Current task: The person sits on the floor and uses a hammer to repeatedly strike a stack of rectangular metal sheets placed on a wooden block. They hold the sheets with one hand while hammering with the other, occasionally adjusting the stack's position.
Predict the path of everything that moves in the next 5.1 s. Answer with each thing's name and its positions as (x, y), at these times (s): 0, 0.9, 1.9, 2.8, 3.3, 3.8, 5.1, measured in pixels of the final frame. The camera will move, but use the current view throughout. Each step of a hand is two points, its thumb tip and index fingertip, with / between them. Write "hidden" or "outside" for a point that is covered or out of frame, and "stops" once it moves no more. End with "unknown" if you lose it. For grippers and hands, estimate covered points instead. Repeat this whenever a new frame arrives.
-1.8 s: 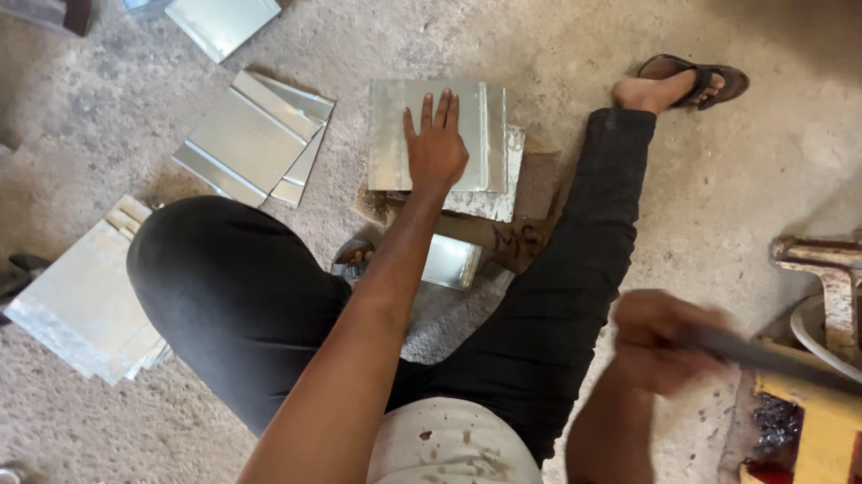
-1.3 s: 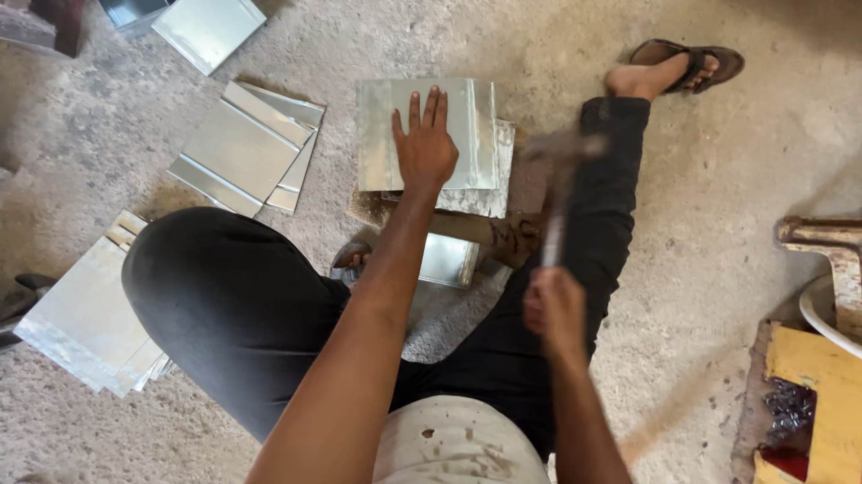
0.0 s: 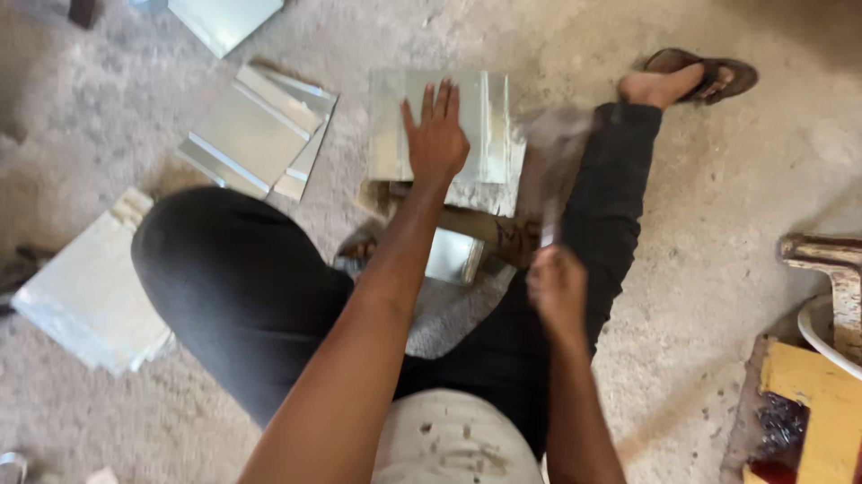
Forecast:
ball-peen hammer: (555, 188) (798, 292) (525, 189) (806, 194) (622, 145) (525, 157) (627, 144)
rectangular metal sheet with folded seams: (438, 126) (443, 139) (438, 152) (446, 166) (444, 168) (442, 165) (446, 158)
left hand: (448, 125)/(452, 82) (454, 145)/(459, 104) (457, 140)/(453, 103) (462, 156)/(457, 120) (460, 158)/(456, 121) (459, 156)/(453, 119) (464, 151)/(457, 113)
right hand: (549, 253)/(537, 268) (730, 314)/(677, 288) (524, 240)/(520, 257) (705, 278)/(653, 261) (606, 226)/(584, 246) (532, 215)/(526, 229) (597, 228)/(576, 242)

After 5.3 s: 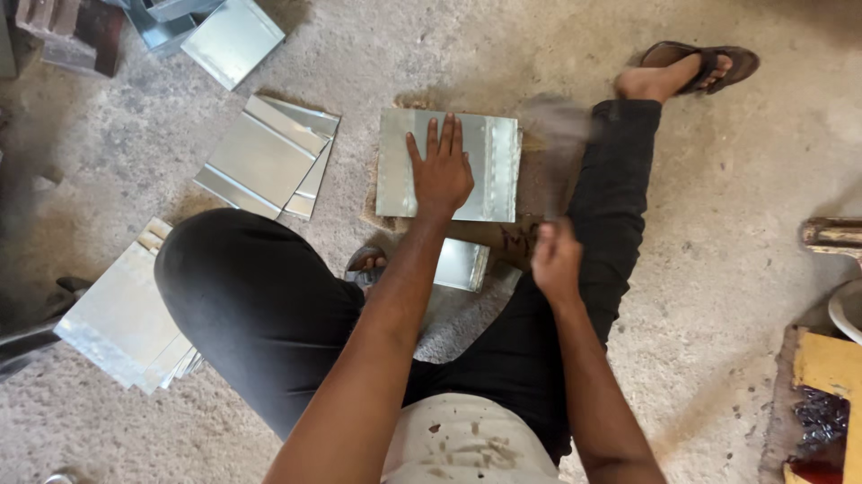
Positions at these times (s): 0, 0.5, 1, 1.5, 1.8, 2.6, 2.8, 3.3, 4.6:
ball-peen hammer: (558, 175) (516, 186) (532, 183) (573, 170) (508, 212) (677, 230) (529, 223) (532, 230) (557, 165)
rectangular metal sheet with folded seams: (447, 165) (445, 162) (442, 148) (442, 140) (439, 139) (434, 147) (432, 152) (430, 142) (432, 152)
left hand: (464, 155)/(454, 120) (461, 151)/(452, 116) (459, 132)/(447, 98) (458, 124)/(449, 91) (456, 124)/(444, 90) (460, 135)/(457, 103) (459, 137)/(456, 106) (462, 129)/(454, 96) (462, 140)/(453, 105)
right hand: (548, 222)/(545, 229) (530, 227)/(530, 239) (538, 236)/(536, 245) (565, 260)/(554, 272) (519, 265)/(519, 276) (590, 284)/(573, 288) (530, 268)/(528, 283) (520, 279)/(516, 288) (556, 235)/(544, 253)

